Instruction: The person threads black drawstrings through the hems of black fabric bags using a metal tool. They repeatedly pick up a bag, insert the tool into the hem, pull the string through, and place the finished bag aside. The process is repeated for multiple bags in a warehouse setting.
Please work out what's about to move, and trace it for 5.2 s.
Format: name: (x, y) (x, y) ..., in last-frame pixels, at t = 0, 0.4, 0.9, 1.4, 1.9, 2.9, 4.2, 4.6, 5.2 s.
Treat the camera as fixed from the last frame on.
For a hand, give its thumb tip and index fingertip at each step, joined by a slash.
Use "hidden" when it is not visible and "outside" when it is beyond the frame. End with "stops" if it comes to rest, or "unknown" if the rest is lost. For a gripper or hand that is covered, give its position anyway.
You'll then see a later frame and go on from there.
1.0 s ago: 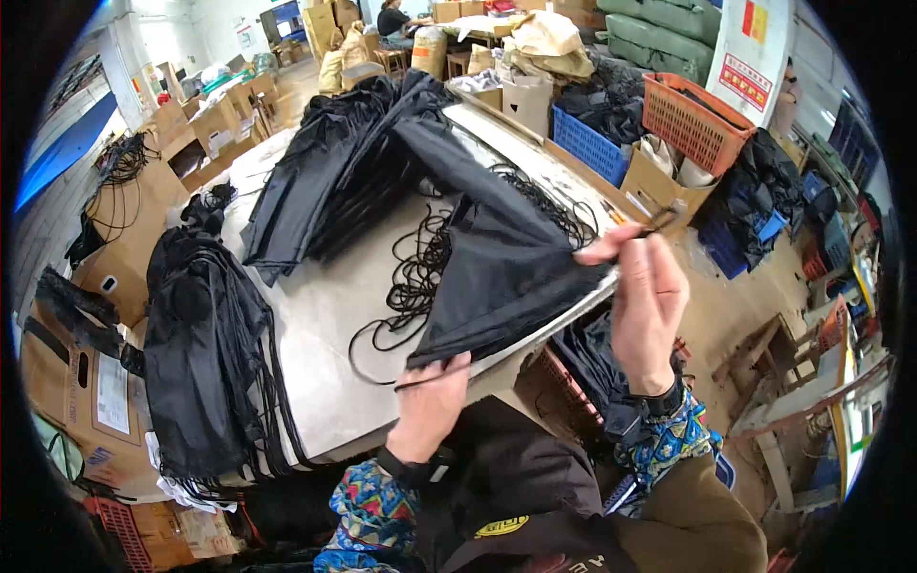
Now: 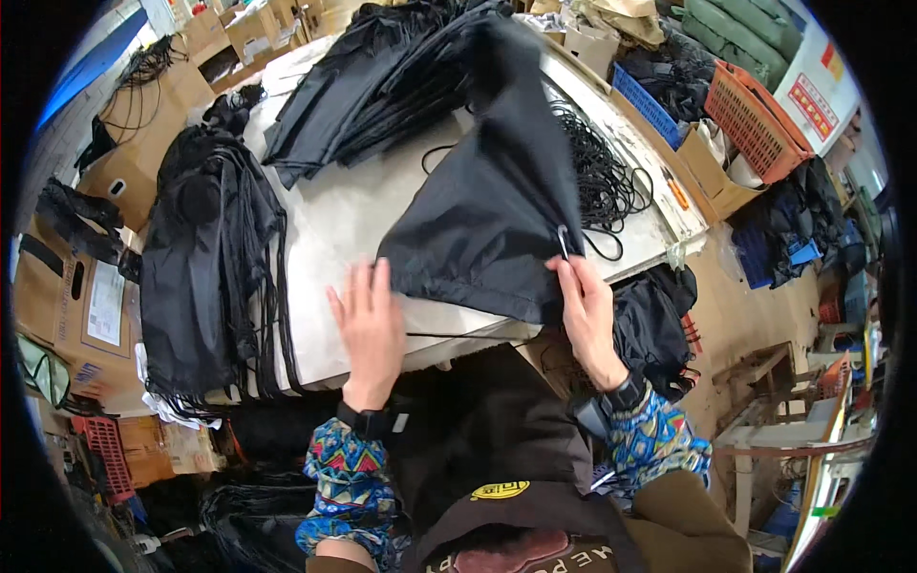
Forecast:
black fabric bag: (487, 208) (496, 194) (485, 200) (489, 198) (476, 194) (469, 223) (548, 183) (550, 199) (491, 214)
black drawstring: (451, 337) (368, 315) (368, 318) (371, 316) (377, 323) (466, 349) (607, 211) (734, 309) (553, 304)
metal threading tool: (563, 242) (511, 255) (519, 297) (527, 348) (546, 333) (578, 354) (627, 183) (607, 222) (583, 264)
left hand: (401, 301)/(391, 265) (492, 330)/(489, 327) (481, 318)/(492, 324) (492, 315)/(490, 321) (496, 317)/(495, 333) (403, 280)/(427, 301) (524, 316)/(516, 308) (457, 274)/(473, 277) (523, 327)/(524, 307)
right hand: (554, 267)/(545, 270) (517, 273)/(504, 280) (543, 319)/(536, 294) (537, 353)/(530, 335) (587, 361)/(582, 349) (589, 355)/(582, 354) (567, 243)/(555, 213) unknown

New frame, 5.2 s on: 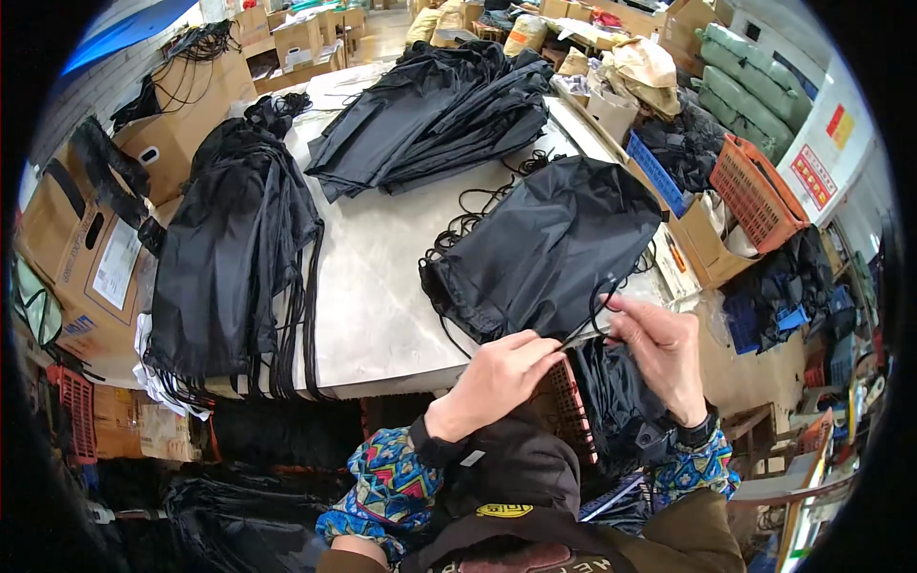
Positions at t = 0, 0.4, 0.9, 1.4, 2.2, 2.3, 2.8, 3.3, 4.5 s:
black fabric bag: (547, 251) (548, 264) (510, 257) (324, 214) (250, 269) (251, 267) (243, 249) (234, 254) (234, 254)
black drawstring: (576, 335) (390, 285) (433, 354) hidden hidden hidden hidden hidden hidden
metal threading tool: (605, 304) (573, 329) (541, 353) hidden hidden hidden hidden hidden hidden
black drawstring: hidden hidden hidden (386, 302) (386, 302) (386, 302) (386, 302) (438, 264) (385, 301)
left hand: (547, 354)/(550, 337) (354, 324)/(341, 282) (398, 317)/(402, 295) (184, 264)/(180, 246) (244, 238)/(221, 211) (238, 234)/(224, 207) (234, 215)/(232, 206) (395, 278)/(393, 268) (277, 309)/(279, 315)
right hand: (620, 321)/(614, 299) (701, 295)/(704, 276) (566, 375)/(555, 351) (557, 399)/(559, 373) (545, 309)/(539, 283) (534, 284)/(526, 260) (579, 257)/(576, 228) (525, 289)/(520, 271) (470, 307)/(464, 301)

